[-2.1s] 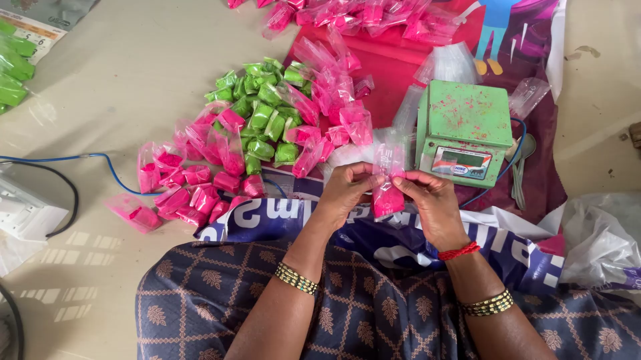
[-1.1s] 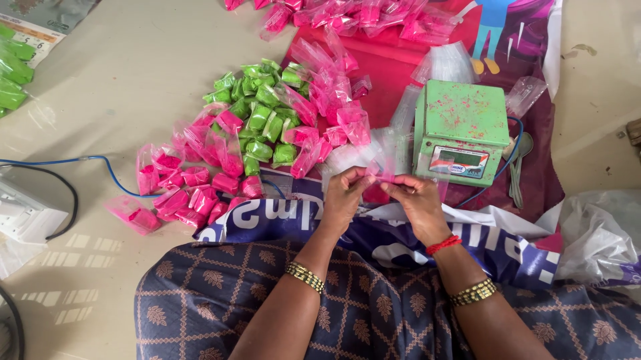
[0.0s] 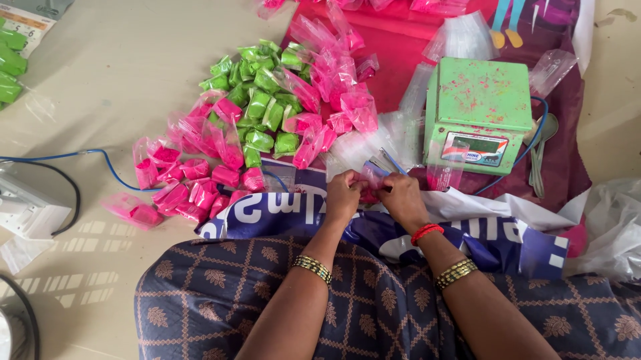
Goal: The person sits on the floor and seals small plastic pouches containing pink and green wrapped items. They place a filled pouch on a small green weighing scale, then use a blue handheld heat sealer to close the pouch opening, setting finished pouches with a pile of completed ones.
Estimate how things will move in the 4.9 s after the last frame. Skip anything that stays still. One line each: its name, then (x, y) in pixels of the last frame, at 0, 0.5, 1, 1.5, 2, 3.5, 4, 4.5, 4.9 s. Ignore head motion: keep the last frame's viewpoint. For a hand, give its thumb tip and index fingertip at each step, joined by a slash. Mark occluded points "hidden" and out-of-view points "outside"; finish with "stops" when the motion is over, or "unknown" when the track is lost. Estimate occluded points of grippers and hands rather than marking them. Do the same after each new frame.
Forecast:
pink powder pouch: (370, 188) (377, 187) (394, 200) (394, 207) (401, 204) (394, 202) (379, 204) (385, 217) (410, 190)
left hand: (364, 183)/(366, 181) (373, 177)/(372, 179) (392, 187)/(392, 185) (385, 185)/(389, 180) (380, 188)/(394, 186) (387, 176)/(388, 167) (377, 180)/(384, 174) (379, 204)/(390, 199) (390, 184)/(401, 182)
right hand: (379, 191)/(382, 187) (387, 185)/(391, 181) (408, 191)/(403, 181) (405, 188)/(399, 179) (418, 189)/(406, 186) (411, 179)/(407, 171) (413, 189)/(396, 183) (392, 210)/(387, 199) (422, 176)/(421, 169)

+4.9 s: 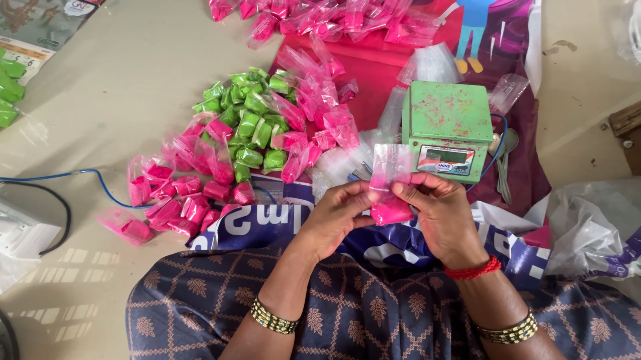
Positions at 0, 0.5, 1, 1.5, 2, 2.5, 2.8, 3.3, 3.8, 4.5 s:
pink powder pouch: (391, 200) (385, 205) (383, 210) (383, 215) (383, 216) (387, 219) (387, 218) (389, 221) (390, 222) (382, 221)
right hand: (401, 186)/(400, 180) (393, 193)/(390, 185) (392, 200)/(388, 187) (401, 198)/(390, 190) (396, 195)/(386, 183) (399, 198)/(390, 188) (398, 193)/(393, 181) (406, 198)/(394, 191) (404, 199)/(393, 194) (401, 199)/(389, 192)

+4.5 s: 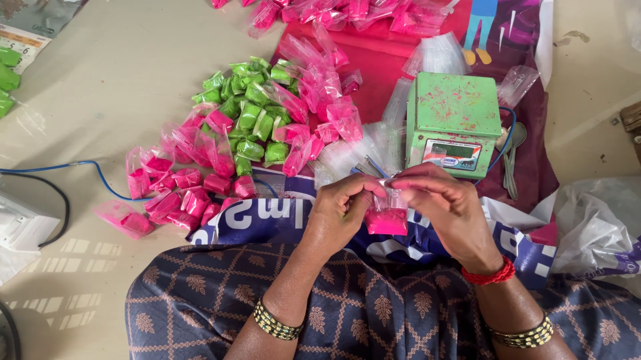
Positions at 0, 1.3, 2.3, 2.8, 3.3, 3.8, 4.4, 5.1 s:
pink powder pouch: (387, 216) (388, 206) (396, 209) (398, 211) (393, 209) (396, 209) (393, 212) (388, 213)
left hand: (370, 192)/(378, 191) (382, 194)/(386, 187) (378, 195)/(391, 192) (375, 195)/(389, 193) (381, 200)/(388, 195) (388, 199)/(389, 195) (382, 198)/(390, 192) (382, 199)/(388, 192)
right hand: (406, 194)/(395, 186) (401, 197)/(396, 184) (411, 192)/(408, 190) (409, 194)/(398, 192) (417, 194)/(401, 183) (406, 197)/(402, 187) (400, 198)/(398, 189) (409, 218)/(390, 203)

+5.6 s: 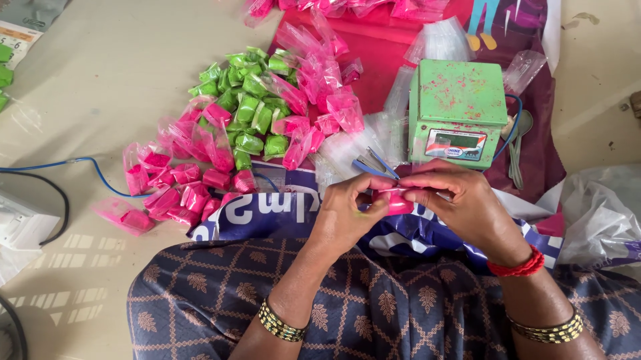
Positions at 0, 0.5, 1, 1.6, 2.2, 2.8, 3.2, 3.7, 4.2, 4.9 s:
pink powder pouch: (394, 202) (399, 201) (390, 210) (341, 218) (310, 203) (297, 236) (307, 291) (313, 282) (323, 272) (327, 269)
blue stapler: (377, 166) (377, 166) (377, 166) (377, 166) (369, 165) (400, 253) (406, 266) (410, 266) (416, 262) (418, 266)
left hand: (387, 198)/(387, 183) (390, 200)/(387, 188) (376, 207)/(378, 195) (345, 205)/(341, 200) (333, 197)/(326, 193) (344, 224)/(339, 219) (356, 255)/(360, 240) (356, 256)/(360, 245) (363, 258)/(363, 250) (366, 258)/(365, 248)
right hand: (409, 194)/(402, 181) (409, 192)/(405, 183) (404, 208)/(393, 195) (415, 170)/(414, 156) (378, 174)/(379, 158) (406, 233)/(384, 236) (407, 242)/(388, 245) (406, 243)/(391, 247) (412, 238)/(400, 249) (410, 238)/(402, 249)

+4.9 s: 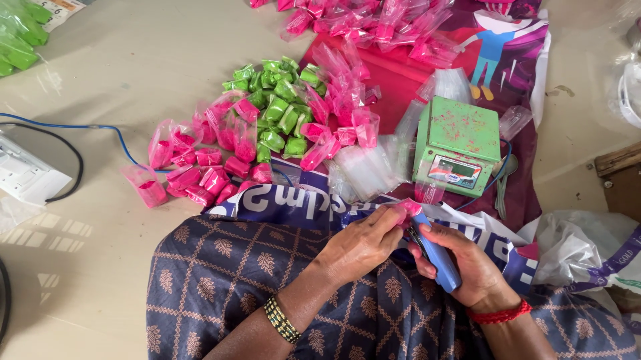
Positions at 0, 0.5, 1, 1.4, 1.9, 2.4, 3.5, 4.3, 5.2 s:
pink powder pouch: (408, 209) (404, 212) (389, 201) (377, 192) (306, 187) (251, 184) stops
blue stapler: (434, 251) (427, 251) (445, 223) (390, 182) (387, 194) (390, 194) hidden hidden hidden
pink powder pouch: (316, 155) (316, 155) (316, 155) (316, 155) (316, 155) (323, 159) (375, 187) (367, 196) (364, 194)
left hand: (390, 240)/(391, 231) (387, 236)/(385, 229) (371, 200)/(370, 197) (357, 192)/(355, 192) (268, 159)/(261, 145) (328, 174)/(312, 156) (371, 201)/(369, 193) (355, 195)/(354, 189) (353, 193)/(350, 188)
right hand: (428, 227)/(418, 238) (424, 223)/(410, 236) (445, 201)/(429, 206) (385, 191)/(398, 188) (389, 201)/(397, 186) (388, 200)/(388, 190) (376, 200)/(375, 191) (371, 201)/(371, 196) (370, 201)/(372, 190)

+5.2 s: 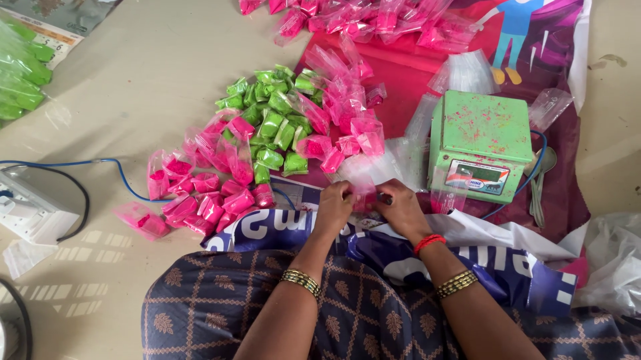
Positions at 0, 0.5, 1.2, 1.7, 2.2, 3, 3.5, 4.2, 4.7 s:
pink powder pouch: (365, 199) (366, 202) (365, 203) (366, 204) (366, 203) (365, 206) (373, 206) (378, 217) (384, 205)
left hand: (356, 196)/(353, 191) (359, 204)/(357, 192) (350, 201)/(356, 190) (357, 202)/(358, 195) (351, 201)/(357, 197) (351, 204)/(357, 197) (372, 211)/(369, 197) (391, 216)/(371, 201) (385, 203)/(384, 201)
right hand: (374, 204)/(374, 192) (379, 203)/(377, 199) (377, 202)/(372, 198) (379, 203)/(374, 197) (376, 202)/(369, 197) (375, 203)/(369, 200) (375, 207)/(373, 201) (402, 205)/(407, 186) (399, 199)/(410, 178)

